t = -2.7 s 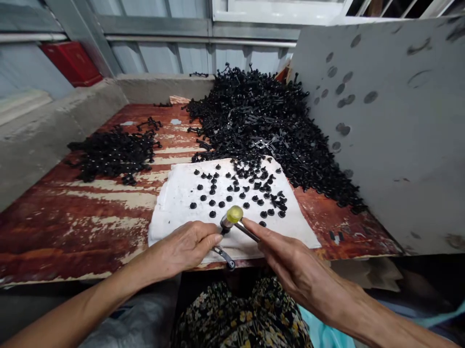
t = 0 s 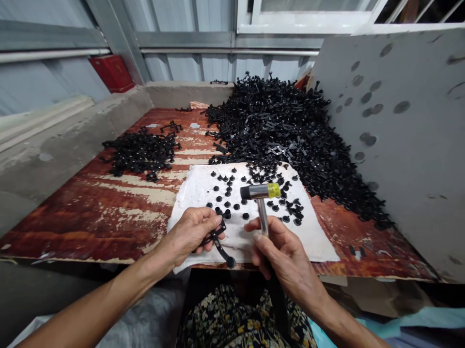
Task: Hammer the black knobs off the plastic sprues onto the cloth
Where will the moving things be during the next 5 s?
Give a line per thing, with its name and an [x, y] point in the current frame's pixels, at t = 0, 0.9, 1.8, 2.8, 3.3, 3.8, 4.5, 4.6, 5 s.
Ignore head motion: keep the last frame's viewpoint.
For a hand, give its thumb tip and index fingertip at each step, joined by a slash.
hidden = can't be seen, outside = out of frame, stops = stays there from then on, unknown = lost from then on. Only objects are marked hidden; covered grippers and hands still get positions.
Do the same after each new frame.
yellow-tipped hammer: [264, 221] [278, 228] [243, 203] [278, 212] [301, 209] [326, 204] [327, 212] [325, 212] [331, 226]
black plastic sprue: [217, 237] [216, 233] [213, 230] [206, 221] hidden hidden hidden hidden hidden
black plastic sprue: hidden hidden hidden hidden hidden [242, 149] [291, 218] [292, 220] [287, 244]
left hand: [233, 217]/[218, 228] [234, 214]/[219, 225] [222, 212]/[218, 223] [218, 203]/[207, 211] [230, 146]/[227, 147] [252, 138]/[245, 135] [289, 222]/[267, 203] [298, 225]/[275, 214] [306, 227]/[286, 243]
right hand: [252, 230]/[248, 228] [266, 237]/[264, 236] [269, 237]/[246, 202] [280, 222]/[270, 206] unknown

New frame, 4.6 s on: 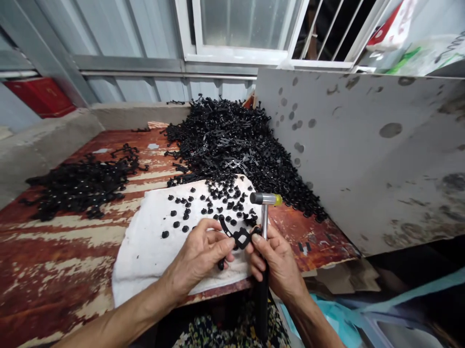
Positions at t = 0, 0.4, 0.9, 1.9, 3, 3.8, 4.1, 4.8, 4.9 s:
yellow-tipped hammer: [264, 224] [268, 238] [264, 233] [253, 240] [253, 240] [235, 240] [213, 231] [221, 228] [212, 233]
black plastic sprue: [238, 238] [233, 265] [241, 264] [190, 257] stops
left hand: [239, 244]/[225, 234] [245, 245]/[233, 264] [242, 258]/[230, 269] [203, 240]/[187, 260] [207, 238]/[189, 254] [203, 243]/[186, 257] [201, 242]/[185, 257] [198, 242]/[183, 260] [197, 241]/[183, 258]
right hand: [252, 234]/[253, 237] [250, 255]/[254, 249] [252, 244]/[250, 241] [244, 248]/[240, 243] [243, 247]/[240, 243] [242, 255]/[228, 228] [246, 254]/[214, 228] [242, 252]/[215, 227] [238, 251]/[213, 230]

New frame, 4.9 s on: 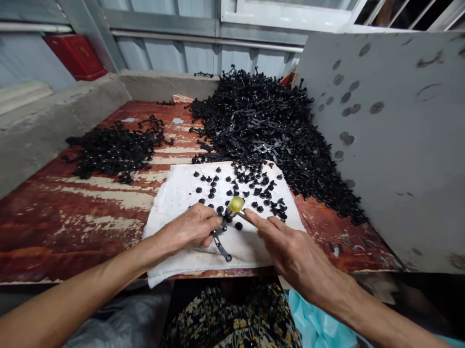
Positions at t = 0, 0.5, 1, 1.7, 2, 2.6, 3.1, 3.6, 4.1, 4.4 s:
yellow-tipped hammer: [243, 215] [251, 224] [261, 216] [287, 224] stops
black plastic sprue: [217, 235] [250, 259] [230, 241] [228, 229] stops
left hand: [225, 220]/[210, 233] [247, 259]/[242, 263] [248, 228]/[226, 227] [232, 218]/[223, 221] [233, 218]/[224, 220] [236, 217]/[224, 220] [233, 215]/[225, 219] stops
right hand: [271, 238]/[246, 212] [249, 239]/[255, 246] [255, 228]/[254, 233] [279, 232]/[272, 232] stops

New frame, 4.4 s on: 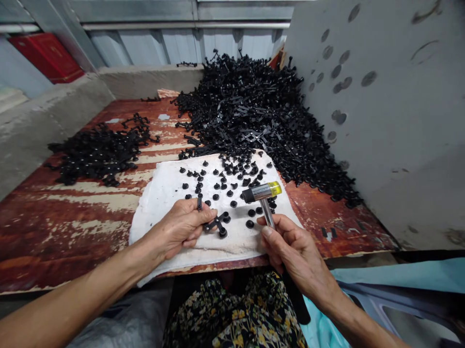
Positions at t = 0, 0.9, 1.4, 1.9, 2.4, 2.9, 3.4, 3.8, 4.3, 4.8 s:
yellow-tipped hammer: [267, 214] [268, 214] [261, 214] [258, 216] [248, 218] [243, 216] [240, 210] [253, 210] [286, 220] [285, 220]
black plastic sprue: [214, 222] [214, 223] [213, 222] [214, 224] [215, 224] [215, 225] [215, 226] [214, 227] [232, 254] [242, 251]
left hand: [216, 210]/[209, 214] [216, 211]/[209, 215] [217, 210]/[210, 212] [219, 212]/[209, 216] [222, 211]/[208, 214] [217, 212]/[209, 214] [217, 211]/[210, 215] [217, 211]/[210, 216] [244, 232]/[229, 244] [256, 231]/[234, 247]
right hand: [262, 224]/[257, 227] [262, 225]/[256, 227] [259, 223]/[250, 226] [265, 230]/[253, 212] [270, 236]/[243, 209] [270, 238]/[242, 209] [274, 237]/[245, 208] [273, 238]/[248, 206] [295, 236]/[281, 210] [294, 234]/[277, 211]

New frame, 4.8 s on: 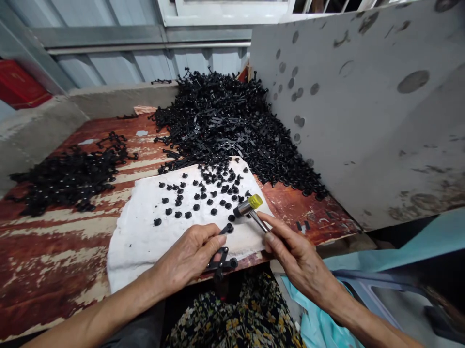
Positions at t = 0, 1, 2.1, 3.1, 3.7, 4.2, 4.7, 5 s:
yellow-tipped hammer: [259, 221] [260, 222] [245, 226] [257, 227] [270, 224] [267, 227] [269, 221] [270, 222]
black plastic sprue: [220, 258] [221, 257] [218, 255] [239, 256] [230, 258] [230, 244] [226, 234] [226, 235]
left hand: [232, 236]/[214, 255] [233, 235]/[216, 254] [226, 234]/[211, 249] [235, 250]/[225, 265] [219, 223]/[217, 227] [233, 225]/[222, 243] [227, 220]/[216, 233] [227, 220]/[215, 232]
right hand: [267, 233]/[253, 214] [268, 233]/[255, 213] [272, 250]/[244, 223] [246, 244]/[245, 244] [252, 236]/[256, 245] [251, 236]/[248, 239] [261, 230]/[258, 236] [262, 229]/[259, 236]

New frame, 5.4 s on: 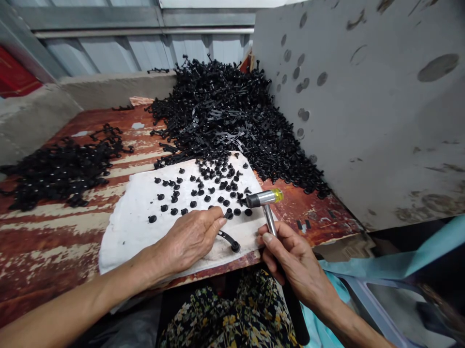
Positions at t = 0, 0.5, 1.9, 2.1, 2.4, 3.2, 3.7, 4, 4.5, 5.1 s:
yellow-tipped hammer: [270, 221] [257, 221] [265, 211] [266, 211] [268, 211] [273, 211] [268, 220] [269, 219] [269, 218] [273, 217]
black plastic sprue: [223, 234] [224, 233] [162, 172] hidden hidden hidden hidden hidden hidden hidden
black plastic sprue: hidden hidden hidden hidden hidden [248, 220] [249, 247] [251, 255] [249, 237] [234, 240]
left hand: [225, 219]/[213, 231] [225, 220]/[213, 234] [151, 161]/[152, 167] [98, 119]/[95, 119] [193, 155]/[190, 151] [234, 214]/[234, 214] [236, 232]/[248, 217] [236, 248]/[241, 253] [242, 231]/[238, 243] [249, 231]/[235, 246]
right hand: [262, 230]/[257, 235] [265, 234]/[252, 213] [262, 222]/[252, 214] unknown

